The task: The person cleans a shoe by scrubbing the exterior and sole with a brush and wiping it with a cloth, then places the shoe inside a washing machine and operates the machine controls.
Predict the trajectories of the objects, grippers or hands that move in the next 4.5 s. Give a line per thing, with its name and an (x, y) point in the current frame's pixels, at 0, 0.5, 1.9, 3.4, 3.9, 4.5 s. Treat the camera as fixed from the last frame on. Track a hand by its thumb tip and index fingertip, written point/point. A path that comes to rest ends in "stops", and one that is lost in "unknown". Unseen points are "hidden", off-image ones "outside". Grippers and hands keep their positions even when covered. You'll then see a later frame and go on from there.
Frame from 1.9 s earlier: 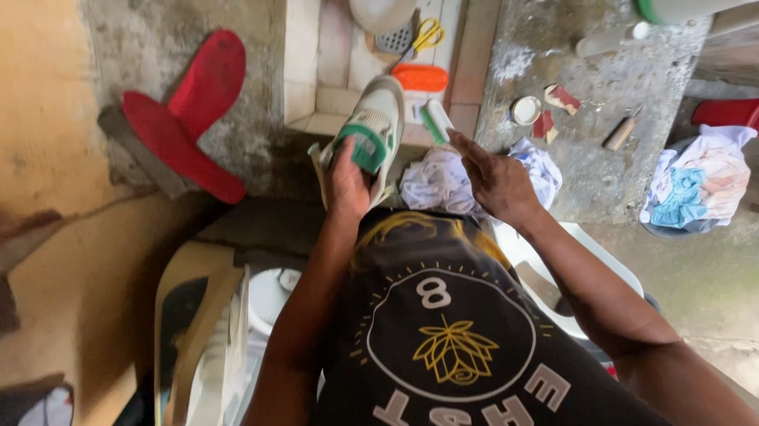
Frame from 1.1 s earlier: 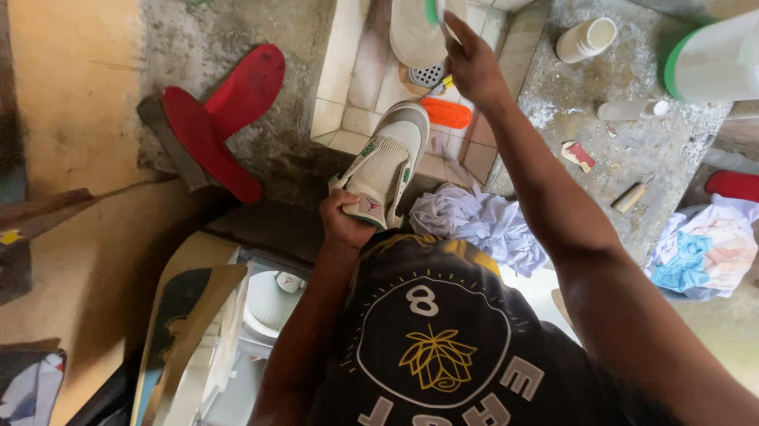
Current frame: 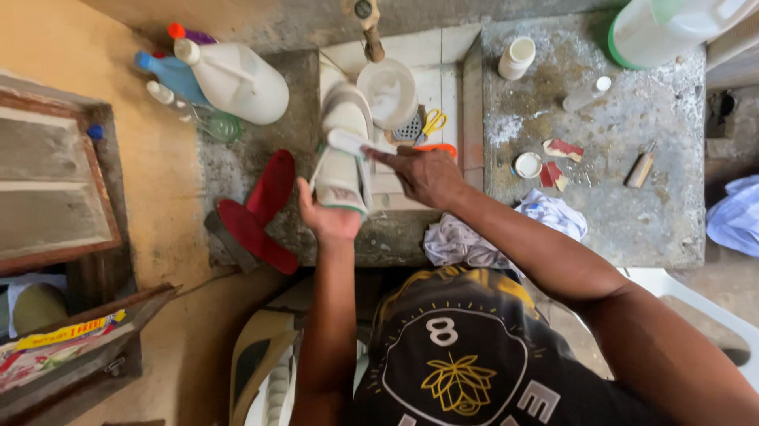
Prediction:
white and green sneaker: (345, 150) (369, 197) (361, 210) (373, 202) (370, 196) (384, 198)
white brush with green bristles: (356, 146) (418, 112) (376, 186) (447, 109) (409, 47) (395, 83)
left hand: (297, 179)/(329, 154) (306, 217)/(349, 190) (404, 233)/(392, 211) (412, 230)/(404, 214) (371, 218)/(367, 193) (361, 192)/(373, 192)
right hand: (402, 167)/(369, 140) (446, 151)/(428, 121) (434, 212)/(399, 189) (470, 138)/(457, 111) (424, 67)/(418, 41) (428, 121)/(408, 89)

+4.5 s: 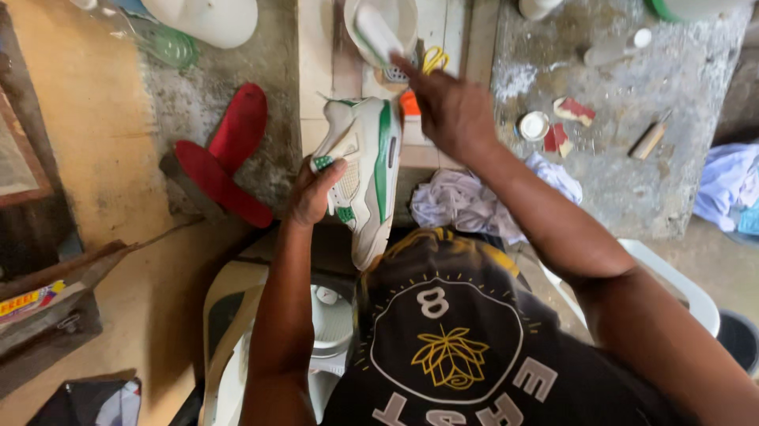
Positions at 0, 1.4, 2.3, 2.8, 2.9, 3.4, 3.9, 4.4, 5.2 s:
white and green sneaker: (364, 172) (361, 181) (398, 183) (407, 201) (409, 204) (402, 200) (405, 206) (412, 209) (403, 218)
white brush with green bristles: (384, 43) (445, 150) (438, 167) (451, 155) (445, 162) (420, 207) (444, 181) (433, 166) (446, 195)
left hand: (340, 163)/(354, 163) (391, 183)/(360, 175) (380, 210)/(385, 196) (390, 209)/(382, 217) (412, 218)/(389, 214) (423, 235)/(402, 215) (424, 241)/(401, 218) (388, 235)/(399, 227) (387, 237)/(397, 224)
right hand: (418, 92)/(398, 52) (464, 174)/(453, 157) (442, 165)/(459, 149) (455, 136)/(482, 144) (447, 150)/(469, 159) (431, 199)/(462, 177) (446, 175)/(477, 160) (448, 160)/(473, 148) (458, 189)/(485, 178)

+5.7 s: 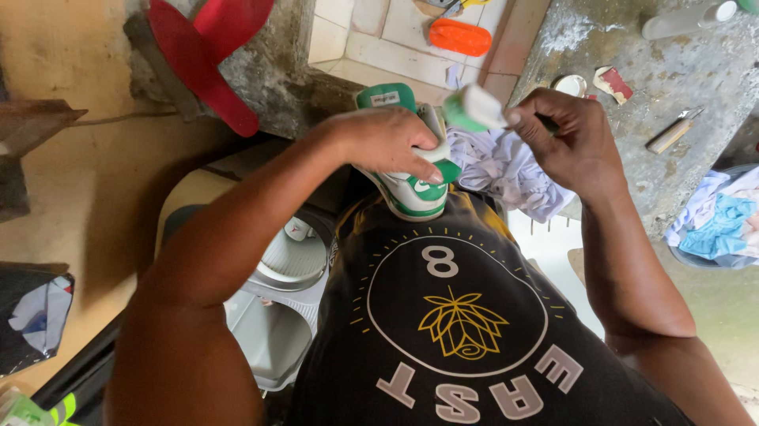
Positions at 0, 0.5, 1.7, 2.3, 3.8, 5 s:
white and green sneaker: (413, 168) (412, 162) (397, 148) (377, 143) (336, 90) (375, 85)
white brush with green bristles: (489, 112) (466, 147) (463, 116) (389, 177) (479, 85) (425, 52)
left hand: (435, 181)/(404, 164) (388, 193)/(422, 162) (393, 193)/(373, 160) (351, 155)/(355, 153) (334, 143)/(324, 121) (361, 98)/(368, 98)
right hand: (505, 115)/(510, 124) (491, 148)/(496, 137) (473, 116)/(475, 119) (427, 164)/(427, 162) (484, 117)/(471, 126) (394, 99)/(417, 102)

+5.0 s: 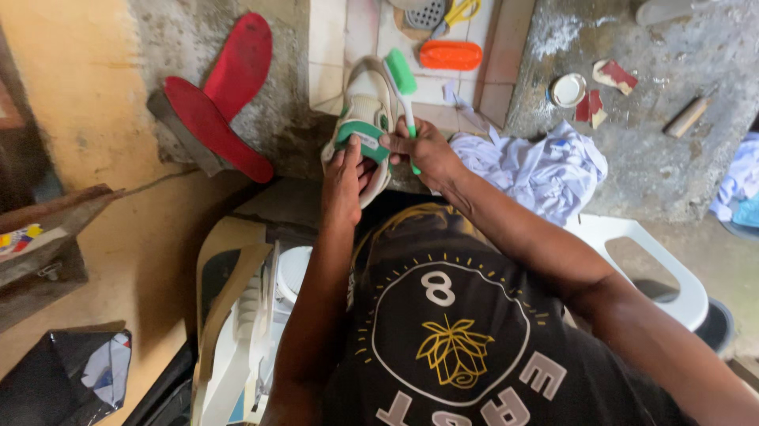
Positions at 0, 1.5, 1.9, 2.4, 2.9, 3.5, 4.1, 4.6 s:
white and green sneaker: (363, 128) (363, 128) (366, 125) (367, 115) (363, 104) (354, 109) (354, 106) (353, 116)
white brush with green bristles: (404, 92) hidden (361, 91) (365, 124) (357, 118) (352, 100) (345, 90) (359, 79)
left hand: (352, 141)/(360, 138) (363, 136)/(363, 129) (366, 126)/(366, 122) (367, 130)/(361, 112) (330, 112)/(358, 93) (360, 118)/(353, 104) (356, 118)/(352, 106) (362, 122)/(356, 109)
right hand: (382, 139)/(404, 138) outside (410, 135)/(375, 98) (399, 153)/(367, 118) (403, 139)/(368, 111) (381, 133)/(358, 101) (385, 128)/(359, 97) (398, 118)/(365, 92)

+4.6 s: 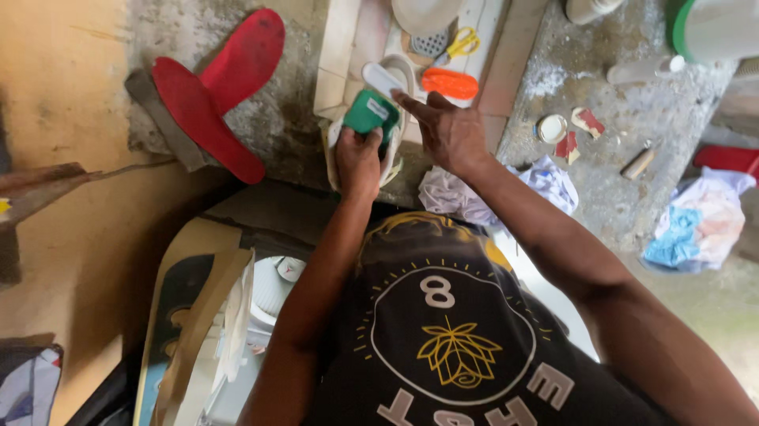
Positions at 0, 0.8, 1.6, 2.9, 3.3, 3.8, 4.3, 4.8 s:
white and green sneaker: (371, 120) (377, 108) (373, 114) outside outside outside outside outside
white brush with green bristles: (389, 84) (415, 100) (388, 101) (334, 93) outside outside (359, 89) (348, 12)
left hand: (381, 127)/(375, 113) (378, 123)/(369, 105) (371, 139)/(365, 111) (230, 24)/outside (159, 48)/outside (166, 35)/outside outside (206, 17)/outside
right hand: (422, 128)/(394, 98) (449, 143)/(427, 113) (423, 148)/(401, 112) (406, 150)/(364, 97) (484, 25)/outside outside (402, 148)/(377, 82) (407, 110)/(363, 48)

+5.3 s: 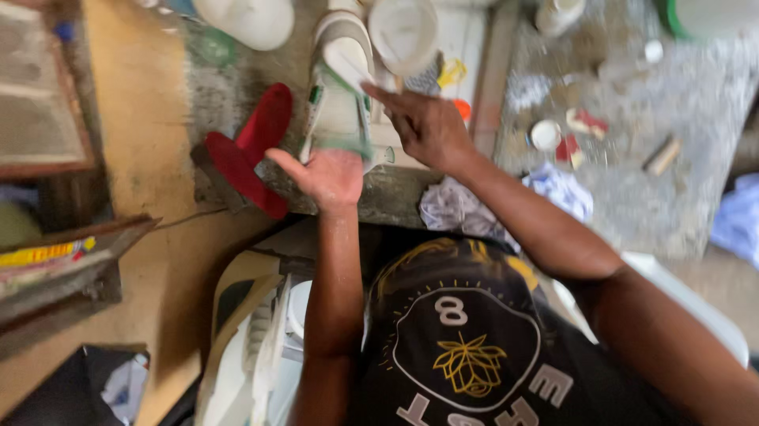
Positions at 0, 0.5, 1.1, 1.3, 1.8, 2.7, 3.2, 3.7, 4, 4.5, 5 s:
white and green sneaker: (340, 92) (353, 112) (353, 171) (356, 180) (326, 188) (411, 159) (394, 171) (397, 160) (392, 165) (406, 141) (403, 157)
white brush with green bristles: (353, 73) (368, 92) (413, 116) (413, 36) (378, 117) (462, 165) (465, 113) (472, 107) (478, 118) (548, 108) (491, 129)
left hand: (269, 160)/(323, 108) (282, 161)/(329, 117) (291, 177)/(337, 156) (287, 170)/(336, 157) (341, 195)/(338, 177) (458, 219)/(450, 193) (433, 201)/(408, 189) (418, 185)/(410, 177) (417, 180)/(414, 183) (443, 182)/(412, 139) (425, 157)/(421, 152)
right hand: (398, 125)/(363, 86) (398, 156)/(378, 113) (439, 140)/(427, 112) (437, 65)/(421, 37) (418, 152)/(400, 126) (492, 200)/(480, 169) (484, 150)/(474, 125) (487, 132)/(477, 105) (497, 141)/(491, 123) (570, 155)/(562, 119) (523, 161)/(503, 135)

